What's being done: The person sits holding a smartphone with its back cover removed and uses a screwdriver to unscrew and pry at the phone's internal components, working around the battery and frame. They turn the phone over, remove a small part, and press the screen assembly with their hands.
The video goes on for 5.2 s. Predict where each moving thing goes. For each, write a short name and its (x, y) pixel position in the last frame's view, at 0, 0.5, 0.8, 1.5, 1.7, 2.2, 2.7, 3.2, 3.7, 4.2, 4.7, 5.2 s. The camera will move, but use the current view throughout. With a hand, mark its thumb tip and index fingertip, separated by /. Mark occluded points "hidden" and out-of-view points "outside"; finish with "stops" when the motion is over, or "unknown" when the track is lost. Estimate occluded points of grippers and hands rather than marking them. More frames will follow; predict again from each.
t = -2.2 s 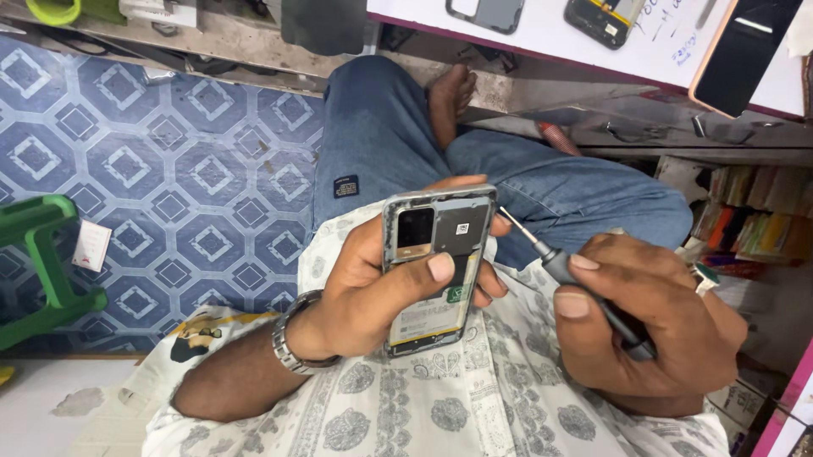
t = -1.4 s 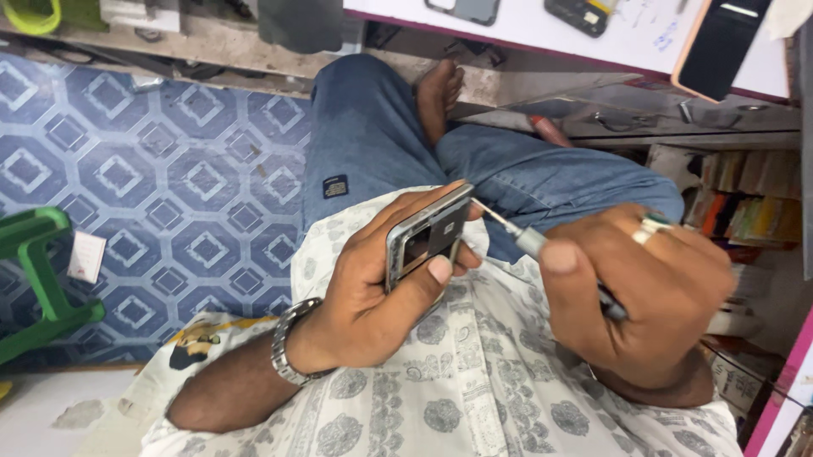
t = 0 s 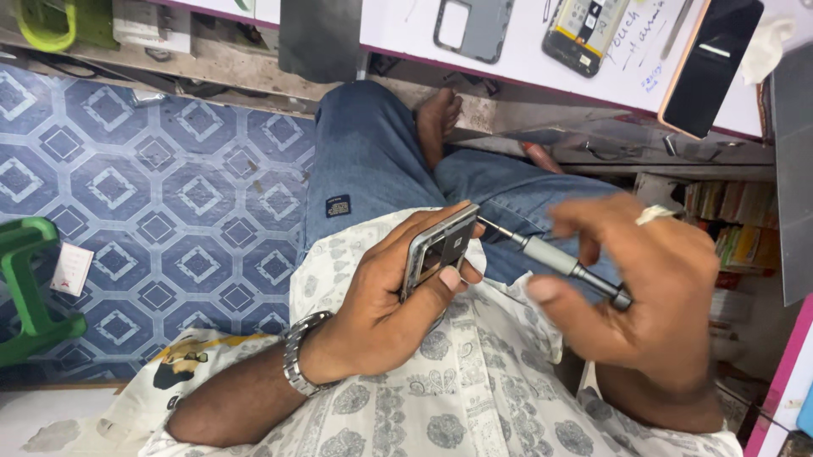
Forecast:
smartphone with back cover removed: (438, 258) (439, 288) (440, 288) (450, 273) (447, 263) (427, 255) (400, 258) (423, 256) (435, 265) (434, 264) (437, 265) (440, 268)
gray precision screwdriver: (554, 259) (565, 276) (585, 252) (519, 234) (500, 220) (554, 12) (552, 139) (551, 287) (527, 285) (528, 271) (530, 275) (546, 283)
left hand: (450, 274)/(468, 212) (451, 273)/(484, 240) (445, 264)/(485, 237) (464, 258)/(483, 210) (460, 249)/(471, 196) (431, 227)/(457, 196) (352, 202)/(438, 194) (372, 206)/(452, 177) (388, 230)/(467, 213) (394, 238)/(464, 218) (401, 235)/(470, 219) (393, 216)/(476, 210)
right hand: (526, 272)/(562, 230) (532, 281)/(554, 253) (573, 247)/(595, 219) (488, 211)/(495, 193) (483, 200)/(491, 195) (540, 24)/(544, 30) outside (532, 289)/(561, 274) (508, 290)/(532, 273) (501, 278)/(534, 254) (504, 294)/(540, 237) (520, 288)/(536, 257)

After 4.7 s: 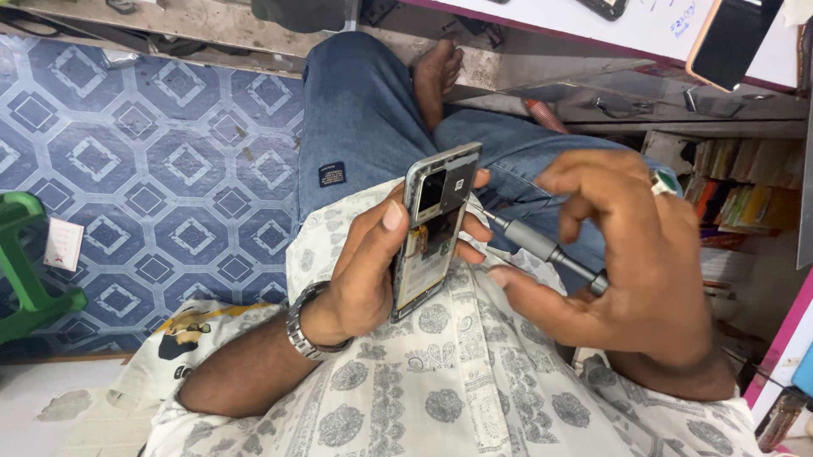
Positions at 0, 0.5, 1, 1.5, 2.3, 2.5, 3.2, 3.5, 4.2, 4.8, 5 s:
smartphone with back cover removed: (433, 234) (436, 236) (440, 232) (454, 222) (552, 172) (556, 189) (489, 210) (412, 174) (431, 183) stops
gray precision screwdriver: (536, 244) (553, 251) (571, 235) (564, 229) (588, 204) (591, 218) (521, 240) (534, 258) (473, 331) (451, 308) (468, 321)
left hand: (391, 202)/(469, 181) (382, 180)/(476, 170) (385, 174)/(445, 129) (478, 224)/(486, 209) outside outside (451, 165)/(539, 169) (357, 134)/(446, 148) (384, 140)/(462, 164) (399, 147)/(465, 129) (402, 142)/(467, 114)
right hand: (507, 264)/(548, 200) (525, 256)/(543, 222) (553, 242)/(568, 219) (552, 236)/(555, 213) (557, 207)/(545, 184) (564, 222)/(552, 197) (499, 253)/(485, 228) (529, 278)/(512, 243) (461, 341)/(476, 314) (446, 317)/(475, 307) (444, 349)/(466, 277)

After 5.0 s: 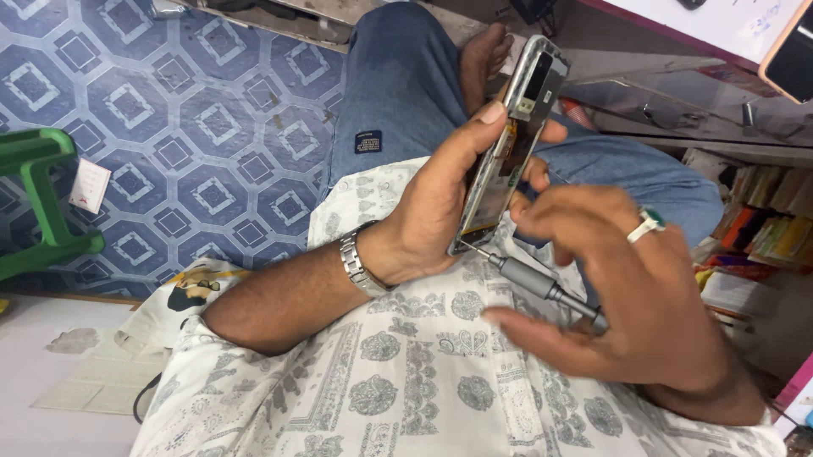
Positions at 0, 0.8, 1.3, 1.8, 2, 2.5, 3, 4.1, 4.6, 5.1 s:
smartphone with back cover removed: (508, 151) (515, 154) (526, 160) (532, 159) (531, 142) (594, 161) (599, 189) (525, 125) (534, 129) (535, 134)
gray precision screwdriver: (532, 282) (546, 281) (582, 265) (630, 216) (627, 191) (626, 212) (632, 235) (561, 299) (554, 293) (557, 290)
left hand: (489, 105)/(548, 90) (494, 113)/(559, 100) (496, 107)/(569, 95) (563, 194)/(567, 188) (556, 167)/(564, 161) outside outside (466, 78)/(557, 104) (479, 88)/(565, 107) (488, 103)/(565, 102)
right hand: (505, 306)/(536, 240) (515, 294)/(536, 259) (562, 279)/(580, 246) (638, 223)/(634, 195) (618, 218)/(615, 184) (588, 213)/(579, 189) (596, 236)/(584, 210) (548, 310)/(576, 284) (538, 307)/(569, 278) (537, 292)/(566, 274)

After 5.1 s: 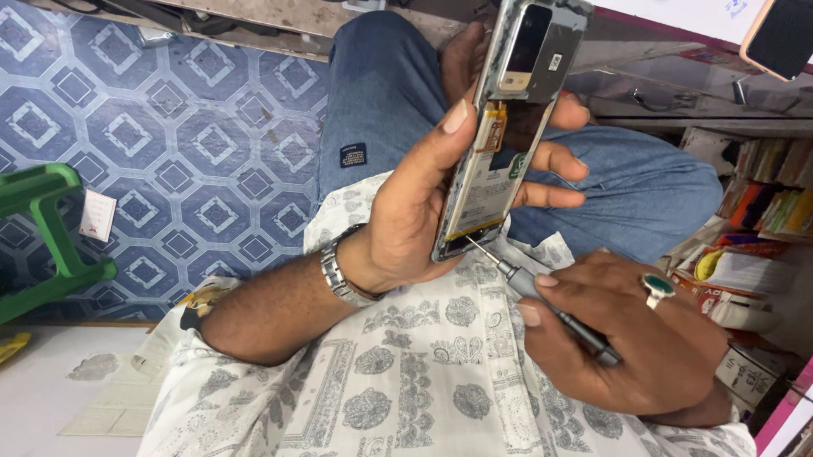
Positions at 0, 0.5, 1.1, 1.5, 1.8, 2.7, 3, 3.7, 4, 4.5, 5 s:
smartphone with back cover removed: (506, 140) (504, 132) (509, 132) (512, 134) (512, 132) (553, 138) (555, 133) (585, 159) (566, 164) (473, 123) (461, 121)
gray precision screwdriver: (541, 297) (547, 270) (547, 267) (531, 260) (548, 273) (629, 197) (591, 195) (628, 213) (609, 226) (577, 270) (529, 269)
left hand: (453, 113)/(535, 104) (460, 111)/(533, 79) (472, 109)/(546, 82) (471, 111)/(552, 93) (469, 107)/(548, 88) (582, 180)/(590, 171) (607, 153)/(612, 145) outside (529, 41)/(558, 12) (399, 84)/(517, 76) (388, 95)/(486, 65)
right hand: (522, 300)/(549, 280) (513, 287)/(554, 237) (536, 283)/(558, 254) (526, 294)/(532, 271) (532, 312)/(526, 300) (651, 214)/(643, 182) (560, 195)/(548, 174) (591, 206)/(575, 179) (572, 220)/(554, 191) (563, 285)/(580, 238) (518, 287)/(536, 267)

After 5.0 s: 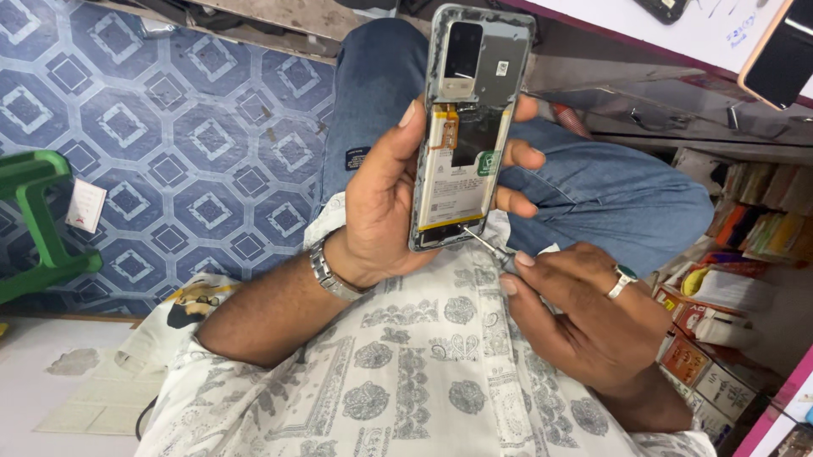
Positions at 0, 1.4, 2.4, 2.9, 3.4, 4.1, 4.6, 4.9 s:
smartphone with back cover removed: (467, 135) (480, 149) (485, 151) (486, 148) (482, 148) (454, 122) (440, 120) (422, 128)
gray precision screwdriver: (518, 264) (524, 257) (539, 266) (519, 263) (500, 260) (465, 219) (491, 226) (509, 230)
left hand: (407, 109)/(491, 90) (440, 137)/(487, 78) (441, 132)/(503, 92) (449, 128)/(467, 60) (455, 129)/(471, 66) (427, 101)/(449, 43) (412, 98)/(441, 42) (384, 110)/(421, 49)
right hand: (508, 280)/(524, 262) (517, 263)/(525, 241) (519, 277)/(534, 251) (528, 262)/(538, 232) (473, 245)/(481, 224) (471, 220)/(468, 195) unknown

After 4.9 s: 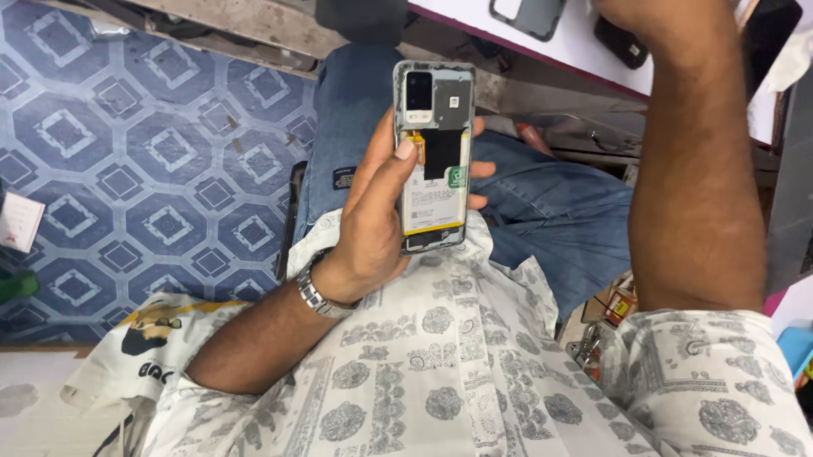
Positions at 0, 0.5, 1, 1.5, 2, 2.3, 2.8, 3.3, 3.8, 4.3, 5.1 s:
smartphone with back cover removed: (434, 159) (408, 150) (440, 171) (446, 173) (453, 174) (453, 169) (457, 169) (458, 172) (462, 170) (462, 168) (484, 185)
gray precision screwdriver: (507, 248) (537, 255) (514, 285) (506, 277) (510, 267) (515, 261) (507, 269) (553, 269) (544, 275) (533, 268) (530, 246)
left hand: (403, 144)/(432, 88) (352, 127)/(427, 110) (383, 148)/(467, 129) (397, 162)/(465, 136) (414, 169)/(466, 137) (412, 167)/(465, 135) (413, 162)/(474, 136) (413, 148)/(475, 136) (416, 149)/(476, 136) (415, 145)/(480, 133) (456, 180)/(492, 133)
right hand: (620, 8)/(623, 19) (537, 252)/(552, 234) (502, 292)/(530, 285) (499, 277)/(514, 272) (487, 272)/(512, 249) (499, 271)/(518, 242) (505, 284)/(507, 264) (539, 271)/(551, 250) (535, 275)/(546, 260) (530, 264)/(534, 255) (557, 238)/(540, 241)

